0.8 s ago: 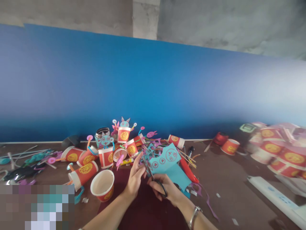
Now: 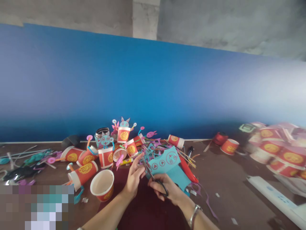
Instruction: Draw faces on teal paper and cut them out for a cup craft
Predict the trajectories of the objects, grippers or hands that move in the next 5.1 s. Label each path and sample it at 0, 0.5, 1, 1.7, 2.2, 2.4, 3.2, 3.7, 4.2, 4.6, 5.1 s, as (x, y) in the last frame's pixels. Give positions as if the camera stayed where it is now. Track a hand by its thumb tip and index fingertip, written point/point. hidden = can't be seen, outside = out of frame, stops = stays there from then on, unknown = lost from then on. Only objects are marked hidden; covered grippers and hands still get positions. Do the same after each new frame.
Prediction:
black-handled scissors: (153, 178) (153, 178) (159, 173) (158, 172) (163, 173) (168, 171) (157, 174) (163, 170) (152, 179) (155, 178) (154, 178)
teal paper strip with red face drawings: (164, 161) (160, 164) (164, 166) (164, 165) (160, 154) (152, 154) (132, 158) (135, 157) (133, 158) (136, 161) (136, 161)
left hand: (145, 167)/(143, 153) (145, 168)/(144, 154) (146, 174)/(149, 166) (146, 179)/(152, 166) (151, 173)/(155, 165) (156, 181)/(162, 176) (140, 161)/(141, 174) (141, 161)/(141, 167) (141, 161)/(141, 174) (144, 162)/(147, 168) (145, 162)/(147, 164)
right hand: (149, 183)/(149, 187) (149, 185)/(150, 189) (155, 176)/(154, 179) (155, 175)/(153, 179) (154, 175)/(156, 167) (159, 170)/(162, 170) (151, 176)/(150, 177) (155, 170)/(154, 169) (147, 181)/(142, 180) (150, 178)/(144, 175) (150, 179)/(144, 176)

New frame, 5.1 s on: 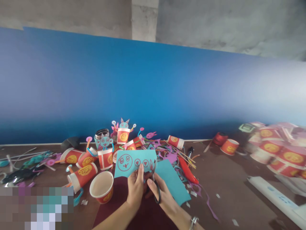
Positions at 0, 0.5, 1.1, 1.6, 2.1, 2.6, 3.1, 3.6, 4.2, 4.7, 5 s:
teal paper strip with red face drawings: (136, 162) (136, 162) (135, 161) (134, 160) (134, 159) (133, 157) (132, 156) (132, 154) (138, 147) (148, 149) (148, 150)
left hand: (144, 163)/(147, 165) (144, 165)/(147, 171) (142, 163)/(146, 170) (141, 163)/(145, 167) (140, 162)/(143, 170) (138, 161)/(141, 167) (137, 161)/(137, 170) (135, 160)/(136, 169) (138, 163)/(136, 158) (139, 163)/(137, 155) (138, 163)/(135, 154)
right hand: (150, 180)/(144, 177) (149, 179)/(146, 182) (149, 178)/(147, 181) (148, 178)/(148, 183) (148, 179)/(148, 183) (147, 179)/(148, 185) (146, 181)/(148, 186) (145, 181)/(148, 186) (152, 182)/(155, 188) (153, 188)/(154, 191) (152, 188)/(151, 185)

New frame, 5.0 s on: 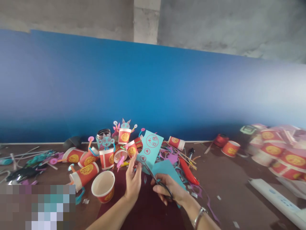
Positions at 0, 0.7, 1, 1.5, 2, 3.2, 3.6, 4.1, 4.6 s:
teal paper strip with red face drawings: (149, 150) (155, 154) (156, 155) (158, 154) stops
left hand: (139, 163)/(136, 154) (144, 166)/(139, 155) stops
right hand: (153, 189)/(152, 186) (152, 187)/(153, 183) (153, 186)/(152, 172) (153, 185)/(150, 172) (154, 185)/(150, 172) (152, 184)/(150, 173) (152, 184)/(150, 174) (151, 183)/(150, 173) (152, 184)/(151, 177)

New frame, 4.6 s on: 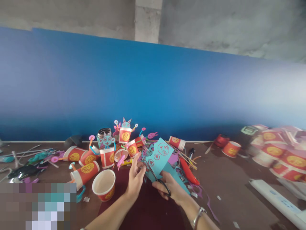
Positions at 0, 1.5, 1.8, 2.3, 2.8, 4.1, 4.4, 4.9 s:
black-handled scissors: (156, 178) (158, 179) (159, 180) (159, 180) (160, 182) (166, 189) (175, 162) (158, 176)
teal paper strip with red face drawings: (159, 156) (161, 158) (163, 160) (164, 162) (165, 165) (155, 180) (144, 157) (140, 154)
left hand: (145, 165)/(140, 152) (147, 166)/(143, 153) (147, 167)/(144, 153) (148, 168)/(144, 153) (147, 170)/(145, 154) (153, 170)/(151, 176) (143, 161)/(142, 163) (138, 159)/(143, 165)
right hand: (152, 183)/(151, 176) (154, 185)/(160, 187) (156, 187)/(162, 188) (157, 187)/(160, 190) (157, 189)/(159, 189) (167, 195)/(169, 199) (173, 164)/(167, 164) (155, 181)/(153, 183)

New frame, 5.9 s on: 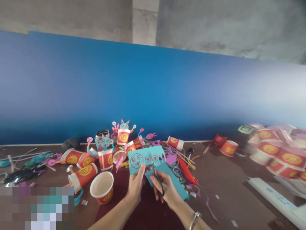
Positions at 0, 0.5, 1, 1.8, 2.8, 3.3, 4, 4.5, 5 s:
black-handled scissors: (156, 177) (159, 182) (166, 178) (164, 180) (167, 171) (160, 177) (155, 179) stops
teal paper strip with red face drawings: (146, 158) (139, 157) (139, 161) (142, 164) (153, 153) (159, 159) stops
left hand: (146, 164)/(149, 168) (140, 163)/(142, 166) (138, 166)/(135, 165) (150, 170)/(143, 178) (150, 166)/(146, 162) (149, 166)/(145, 166) (149, 167)/(146, 165) (150, 167)/(147, 173) (149, 167)/(146, 172)
right hand: (150, 175)/(151, 181) (157, 188)/(156, 192) (163, 182)/(164, 187) (161, 187)/(162, 189) (163, 175)/(165, 179) (155, 183)/(155, 184) (150, 180)/(152, 184) stops

